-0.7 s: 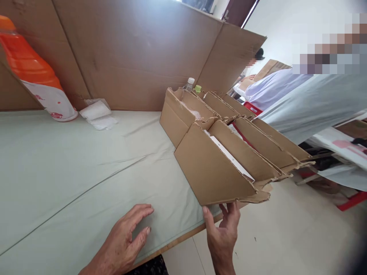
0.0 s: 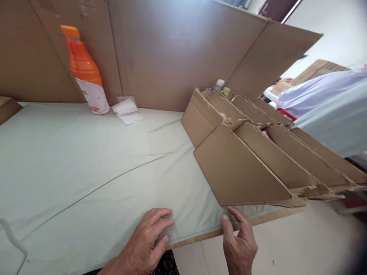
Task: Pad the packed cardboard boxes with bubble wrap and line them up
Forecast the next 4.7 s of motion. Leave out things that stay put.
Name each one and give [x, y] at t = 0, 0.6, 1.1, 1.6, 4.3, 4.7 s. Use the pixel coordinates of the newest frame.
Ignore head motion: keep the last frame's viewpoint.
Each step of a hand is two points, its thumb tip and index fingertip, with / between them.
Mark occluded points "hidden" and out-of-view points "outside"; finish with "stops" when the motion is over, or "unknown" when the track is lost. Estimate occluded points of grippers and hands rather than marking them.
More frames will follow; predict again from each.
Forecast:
small bubble wrap roll: hidden hidden hidden hidden [177, 173] [149, 144]
left hand: [164, 234]/[175, 225] [165, 228]/[172, 221] [165, 222]/[169, 216] [176, 213]/[180, 207] [175, 183]/[175, 161] unknown
right hand: [224, 215]/[226, 208] [301, 224]/[303, 223] [340, 181]/[307, 171] outside [209, 155]/[199, 155] [229, 113]/[224, 112]

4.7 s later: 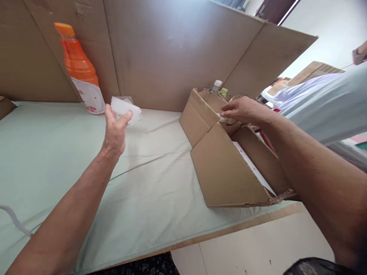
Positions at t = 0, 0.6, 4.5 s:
small bubble wrap roll: [147, 145] [123, 118] [123, 118]
right hand: [225, 114]/[221, 113] [209, 112]/[212, 115] [242, 111]/[244, 108]

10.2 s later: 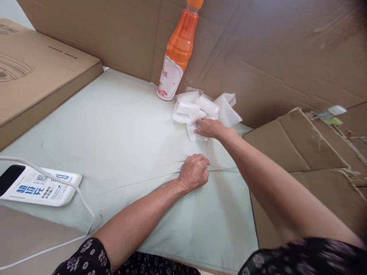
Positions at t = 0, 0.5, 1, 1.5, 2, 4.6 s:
open cardboard box with white product carton: [310, 210] [310, 210] [310, 210] [310, 210] [310, 210] [292, 214]
long bubble wrap strip: [208, 105] [208, 105] [215, 107] [233, 80] [161, 185] [191, 224]
left hand: [203, 168]/[209, 165] [202, 167]/[209, 167] [209, 122]/[217, 113] [232, 79]/[237, 76] [148, 179]/[142, 162] [161, 195]/[166, 181]
right hand: [196, 128]/[197, 123] [211, 159]/[208, 154] [218, 145]/[219, 139] [220, 145]/[219, 140] [209, 148]/[205, 140] [309, 242]/[297, 226]

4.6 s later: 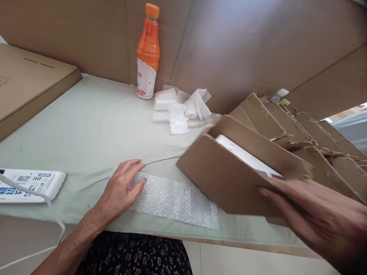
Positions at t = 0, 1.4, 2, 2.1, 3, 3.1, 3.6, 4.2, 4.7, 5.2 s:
open cardboard box with white product carton: [244, 172] [176, 111] stops
long bubble wrap strip: [172, 200] [165, 198] [171, 199] [169, 197] [159, 216] [162, 213] [158, 192] [157, 192] [165, 190] [168, 190]
left hand: [143, 176]/[147, 166] [145, 133]/[143, 122] [135, 190]/[142, 180] [124, 186]/[122, 172] [119, 222]/[146, 208] [116, 258]/[143, 231] [140, 202]/[145, 183] [143, 213]/[150, 198] [142, 208]/[147, 205] [148, 215]/[156, 200]
right hand: [249, 185]/[238, 174] [184, 139]/[188, 133] [202, 192]/[200, 180] [209, 194]/[208, 182] [176, 269]/[165, 253] [188, 256]/[168, 243] [174, 244]/[173, 225] [165, 225]/[164, 214] [169, 216]/[165, 202] [169, 218]/[163, 211]

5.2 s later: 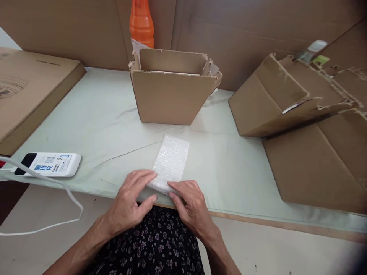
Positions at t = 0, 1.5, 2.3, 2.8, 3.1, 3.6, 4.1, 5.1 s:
open cardboard box with white product carton: [171, 88] [171, 88] [171, 88] [171, 88] [171, 88] [171, 88] [174, 89] [142, 107]
long bubble wrap strip: [169, 166] [169, 169] [161, 64] [146, 61] [144, 70] [141, 71] [145, 75] [110, 112]
left hand: [152, 188]/[158, 174] [165, 166]/[160, 150] [154, 159]/[160, 153] [155, 160]/[161, 155] [155, 161]/[161, 155] [153, 156]/[159, 150] [148, 103]/[139, 86] [118, 137]/[93, 104]
right hand: [172, 191]/[166, 184] [177, 177]/[177, 169] [165, 55]/[170, 61] [144, 61]/[145, 60] [144, 71]/[144, 74] [151, 52]/[152, 59] [192, 104]/[197, 97] [167, 125]/[170, 117]

